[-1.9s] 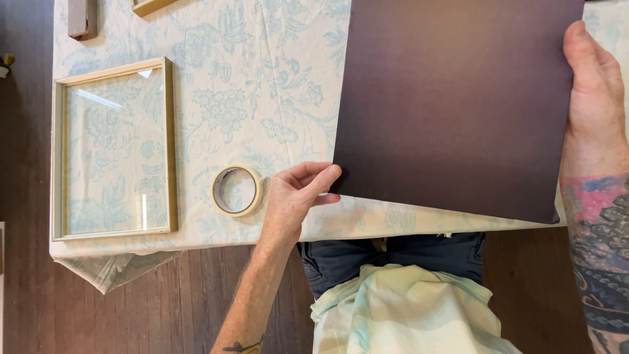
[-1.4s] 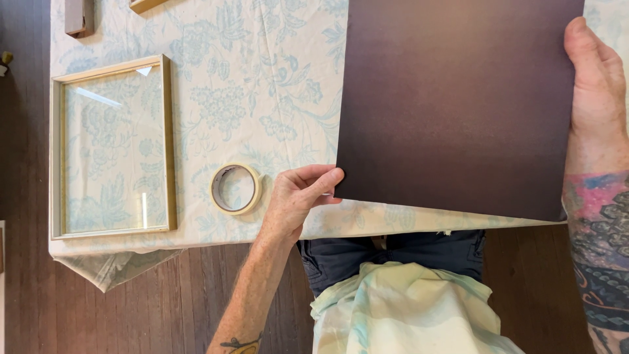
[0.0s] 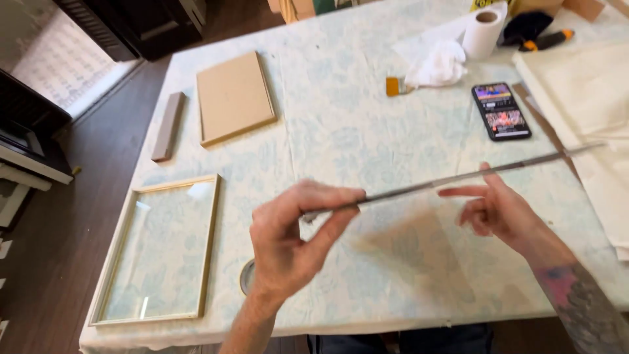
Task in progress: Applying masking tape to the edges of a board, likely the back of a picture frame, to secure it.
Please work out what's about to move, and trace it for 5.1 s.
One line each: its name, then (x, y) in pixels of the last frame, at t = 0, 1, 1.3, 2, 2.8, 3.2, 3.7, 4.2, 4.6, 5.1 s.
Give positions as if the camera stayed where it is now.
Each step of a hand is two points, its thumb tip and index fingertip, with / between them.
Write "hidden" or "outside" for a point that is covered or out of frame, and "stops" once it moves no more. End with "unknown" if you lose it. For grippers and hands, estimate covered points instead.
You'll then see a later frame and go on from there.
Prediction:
brown backing board with dark purple front: (447, 182) (379, 220) (373, 221) (370, 217) (368, 217) (374, 217) (376, 220) (372, 221) (385, 207) (401, 139)
left hand: (354, 213)/(349, 201) (347, 213)/(347, 192) (346, 210)/(347, 196) (346, 204)/(347, 189) (344, 197)/(344, 186) (346, 198)/(346, 188) (345, 199)/(346, 189) (350, 204)/(350, 193) (349, 203)/(347, 180) (295, 139)/(267, 103)
right hand: (482, 168)/(453, 215) (359, 204)/(365, 183) (362, 200)/(364, 190) (360, 197)/(368, 185) (362, 185)/(365, 182) (362, 192)/(360, 184) (365, 201)/(362, 183) (374, 196)/(359, 189) (377, 190)/(373, 153) (436, 101)/(438, 72)

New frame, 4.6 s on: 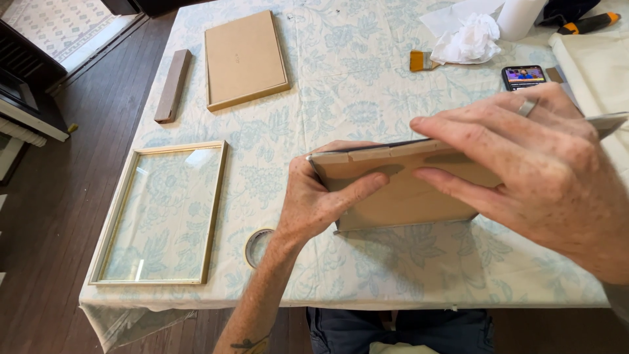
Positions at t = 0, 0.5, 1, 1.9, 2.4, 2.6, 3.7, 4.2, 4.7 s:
brown backing board with dark purple front: (418, 184) (441, 111) (430, 154) (380, 195) (381, 203) stops
left hand: (381, 177)/(378, 153) (332, 99)/(301, 56) (376, 233)/(359, 194) (337, 208)/(323, 193) (409, 272)/(411, 261) (410, 269)/(411, 261) (410, 263)/(410, 264) stops
right hand: (417, 164)/(420, 121) (493, 69)/(499, 35) (492, 251)/(509, 225) (454, 278)/(446, 265) (443, 265)/(436, 259) (440, 265)/(433, 259) (441, 263)/(436, 258) (438, 268)/(436, 264) (442, 264)/(438, 258)

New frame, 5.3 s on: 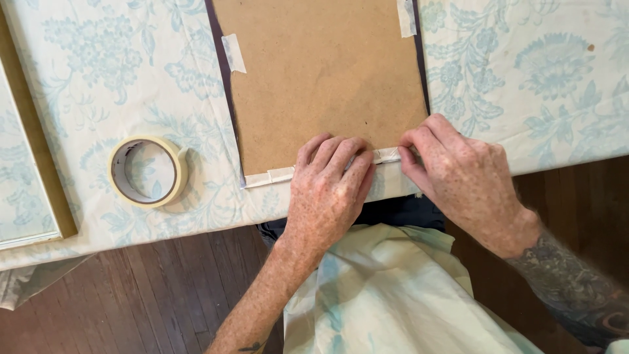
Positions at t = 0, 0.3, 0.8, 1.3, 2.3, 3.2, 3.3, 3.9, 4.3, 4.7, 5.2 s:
left hand: (368, 158)/(369, 157) (368, 157)/(372, 151) (370, 164)/(380, 148) (354, 172)/(369, 139) (381, 157)/(378, 157) (353, 163)/(377, 149) (353, 160)/(374, 149) (369, 138)/(366, 148) (374, 147)/(366, 147) (377, 148)/(373, 146) (377, 147)/(372, 137)
right hand: (405, 143)/(413, 147) (403, 150)/(410, 147) (397, 158)/(401, 146) (398, 159)/(399, 155) (394, 166)/(398, 157) (398, 157)/(406, 145) (397, 156)/(406, 144) (397, 155)/(407, 149) (398, 155)/(411, 149) (396, 152)/(409, 146) (395, 143)/(413, 144)

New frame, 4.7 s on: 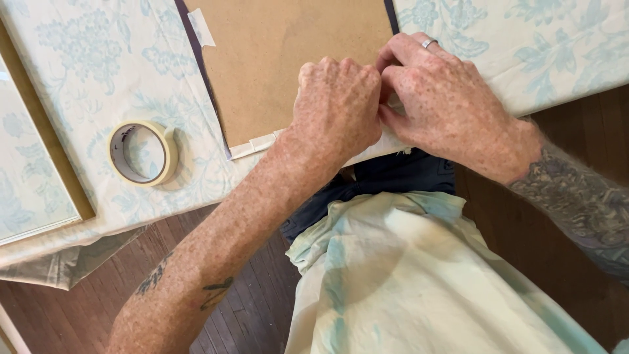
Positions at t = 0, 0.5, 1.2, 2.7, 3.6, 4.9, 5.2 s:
left hand: (364, 107)/(360, 105) (364, 106)/(358, 96) (350, 108)/(340, 92) (358, 106)/(343, 99) (335, 59)/(329, 76) (326, 132)/(324, 115) (364, 153)/(348, 126)
right hand: (375, 104)/(391, 96) (376, 96)/(397, 96) (380, 100)/(393, 95) (396, 107)/(401, 103) (372, 108)/(382, 108) (373, 111)/(359, 97) (363, 109)/(357, 105)

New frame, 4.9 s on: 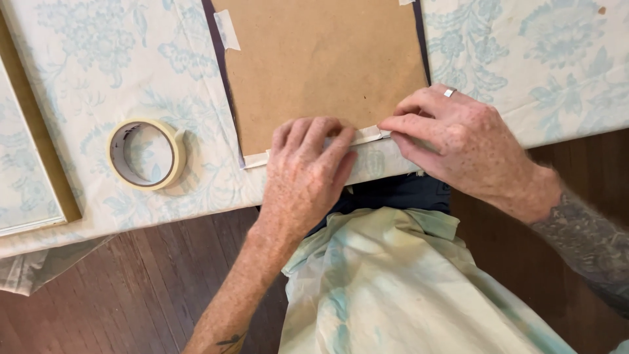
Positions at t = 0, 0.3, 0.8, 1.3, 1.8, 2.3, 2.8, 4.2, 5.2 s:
left hand: (351, 150)/(351, 134) (385, 174)/(372, 146) (391, 179)/(375, 143) (390, 179)/(375, 143) (391, 179)/(375, 143) (390, 179)/(375, 143) (390, 179)/(374, 143) (350, 146)/(356, 129) (337, 147)/(360, 134)
right hand: (398, 134)/(386, 119) (389, 131)/(382, 126) (387, 129)/(381, 129) (388, 126)/(382, 126) (387, 129)/(381, 127) (389, 133)/(381, 127) (380, 132)/(382, 113) (374, 141)/(376, 128) (376, 142)/(376, 137)

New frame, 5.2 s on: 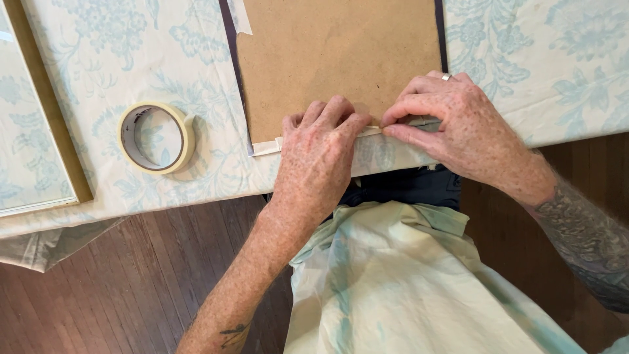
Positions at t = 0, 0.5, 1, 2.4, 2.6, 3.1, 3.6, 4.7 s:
left hand: (345, 138)/(370, 125) (361, 137)/(370, 128) (367, 129)/(365, 129) (362, 118)/(353, 127) (358, 118)/(357, 129) (361, 122)/(357, 115) (364, 123)/(363, 120) (363, 120)/(343, 121)
right hand: (386, 134)/(387, 128) (388, 130)/(386, 123) (392, 145)/(388, 114) (388, 119)/(393, 105) (392, 116)/(397, 109) (392, 113)/(410, 106) (390, 117)/(414, 112) (395, 122)/(398, 103)

